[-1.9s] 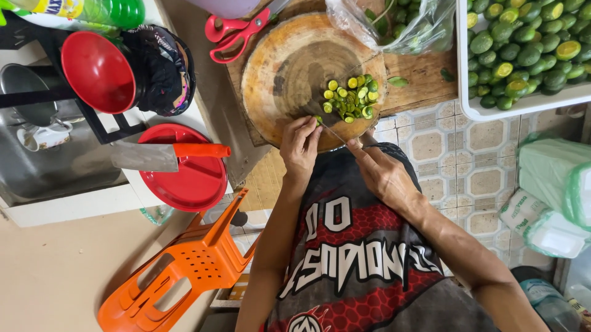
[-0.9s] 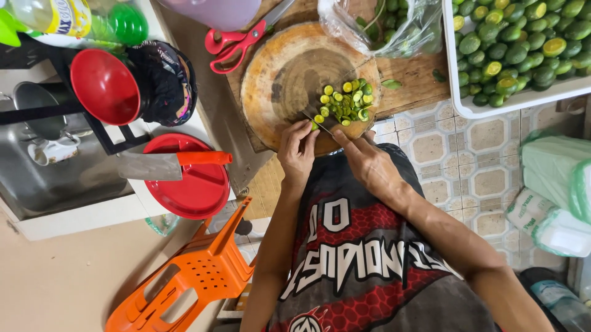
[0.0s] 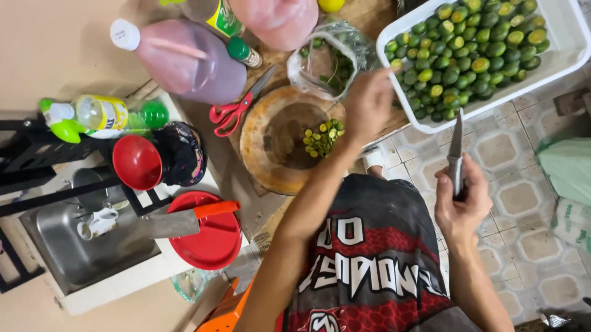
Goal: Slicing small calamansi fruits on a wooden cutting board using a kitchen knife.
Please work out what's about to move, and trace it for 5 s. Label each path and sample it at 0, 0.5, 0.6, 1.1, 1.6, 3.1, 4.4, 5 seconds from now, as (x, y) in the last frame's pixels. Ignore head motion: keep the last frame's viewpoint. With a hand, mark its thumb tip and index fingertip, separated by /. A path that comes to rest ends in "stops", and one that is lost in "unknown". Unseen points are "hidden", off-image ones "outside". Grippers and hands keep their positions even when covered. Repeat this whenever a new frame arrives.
small kitchen knife: (456, 155) (413, 159) (410, 159) (395, 152) (321, 176) (305, 175) (398, 157) (372, 128)
small green calamansi: hidden hidden hidden (307, 103) (288, 174) (293, 170) hidden hidden
left hand: (388, 84)/(394, 69) (340, 49)/(337, 43) (337, 56)/(340, 39) (301, 110)/(302, 94) (292, 177)/(282, 170) (300, 172)/(291, 168) (392, 91)/(399, 76) (325, 75)/(328, 57)
right hand: (446, 175)/(468, 158) (413, 180)/(423, 161) (410, 179)/(421, 161) (395, 171)/(402, 151) (335, 190)/(324, 175) (325, 183)/(311, 174) (397, 172)/(408, 157) (372, 144)/(378, 126)

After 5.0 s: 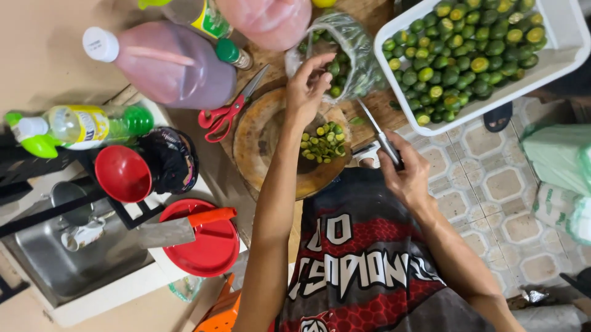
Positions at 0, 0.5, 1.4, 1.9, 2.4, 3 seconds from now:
small kitchen knife: (380, 135) (318, 141) (291, 159) (288, 159) (290, 159) (314, 157)
small green calamansi: (331, 67) (273, 148) (272, 150) (273, 150) (272, 149) (271, 157)
left hand: (328, 78)/(331, 58) (272, 154)/(269, 140) (273, 153)/(268, 151) (274, 153)/(270, 150) (274, 152)/(268, 150) (271, 161)/(265, 151)
right hand: (381, 152)/(388, 133) (324, 157)/(321, 138) (312, 170)/(293, 157) (312, 172)/(293, 159) (316, 172)/(296, 159) (324, 175)/(317, 154)

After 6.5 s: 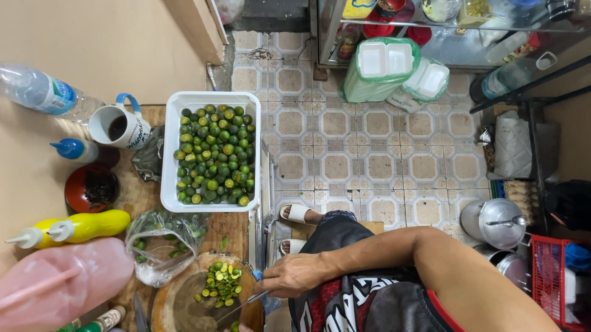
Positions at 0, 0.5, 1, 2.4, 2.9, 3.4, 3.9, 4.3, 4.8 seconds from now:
small kitchen knife: (246, 303) (245, 305) (254, 275) (218, 320) (230, 308) (237, 277) (258, 246) (250, 258) (255, 252)
small green calamansi: hidden hidden hidden (213, 323) (212, 325) (196, 282) hidden hidden hidden
right hand: (269, 292)/(255, 289) (271, 289)/(258, 287) (273, 281)/(258, 283) (247, 302)/(223, 312) (252, 297)/(230, 305) (254, 280)/(236, 273) (272, 256)/(257, 245) (269, 260)/(253, 251) (276, 254)/(260, 244)

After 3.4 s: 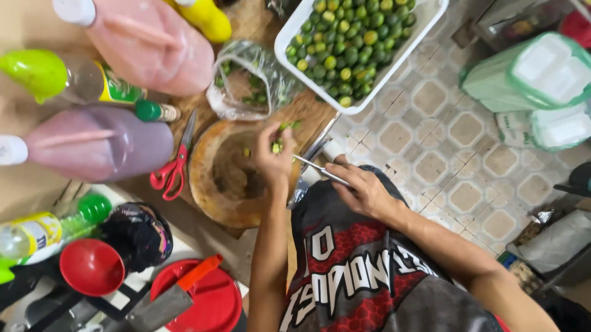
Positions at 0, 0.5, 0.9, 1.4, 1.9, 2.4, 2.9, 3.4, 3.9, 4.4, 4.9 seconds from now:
small kitchen knife: (322, 171) (361, 160) (357, 165) (358, 163) (338, 170) (332, 175) (332, 178) (309, 183) (292, 192) (288, 193) (270, 191)
small green calamansi: hidden hidden hidden (240, 130) (254, 166) (265, 195) (272, 196) (266, 196) (266, 193) stops
left hand: (285, 130)/(276, 125) (267, 94)/(269, 80) (257, 78)/(250, 68) (243, 132)/(235, 121) unknown
right hand: (333, 184)/(325, 167) (364, 178)/(363, 158) (369, 179)/(364, 162) (373, 179)/(369, 160) (352, 183)/(344, 164) (348, 188)/(340, 169) (345, 189)/(337, 171) (323, 195)/(314, 183) (317, 198)/(299, 190) (319, 199)/(297, 191) (301, 196)/(281, 191)

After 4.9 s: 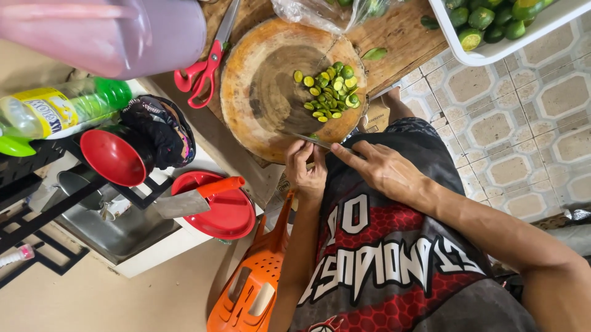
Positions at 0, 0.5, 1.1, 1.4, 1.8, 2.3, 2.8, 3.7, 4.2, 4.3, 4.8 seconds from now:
small kitchen knife: (321, 144) (325, 142) (445, 129) (459, 126) (432, 123) (361, 146) (327, 154) (323, 151) (461, 132) (495, 123) (514, 109)
small green calamansi: (313, 139) (311, 140) (431, 49) outside hidden hidden hidden hidden hidden hidden hidden
small green calamansi: hidden hidden hidden hidden hidden (300, 138) (295, 142) (298, 145) (424, 65) hidden hidden
left hand: (316, 144)/(312, 141) (316, 142)/(310, 140) (444, 58)/(450, 40) (498, 28)/outside outside (301, 141)/(294, 131) (299, 144)/(293, 143) (300, 148)/(294, 146) (428, 68)/(428, 54) (473, 11)/outside (290, 28)/(293, 6)
right hand: (358, 162)/(335, 148) (357, 156)/(334, 141) (433, 156)/(456, 126) (455, 153)/(481, 129) (438, 148)/(446, 124) (375, 159)/(362, 143) (355, 166)/(338, 153) (351, 163)/(333, 148) (456, 161)/(472, 135) (484, 156)/(511, 128) (501, 142)/(523, 118)

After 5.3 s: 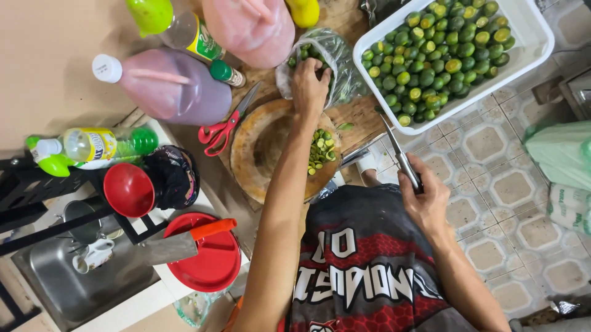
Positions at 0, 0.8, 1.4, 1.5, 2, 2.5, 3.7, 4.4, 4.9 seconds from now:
small kitchen knife: (400, 154) (327, 179) (305, 189) (304, 190) (311, 188) (304, 191) (358, 172) (438, 178) (392, 179)
small green calamansi: hidden (275, 185) (281, 181) (281, 181) (282, 181) (282, 181) (308, 145) hidden hidden
left hand: (329, 71)/(320, 67) (281, 189)/(273, 180) (285, 183)/(278, 181) (284, 183)/(278, 181) (284, 183)/(280, 183) (283, 184)/(280, 183) (308, 147)/(304, 143) (343, 53)/(350, 44) (327, 69)/(319, 55)
right hand: (403, 174)/(408, 157) (337, 194)/(331, 178) (326, 201)/(314, 191) (324, 201)/(311, 190) (327, 202)/(314, 189) (327, 201)/(311, 190) (360, 185)/(358, 166) (434, 196)/(446, 179) (395, 197)/(399, 178)

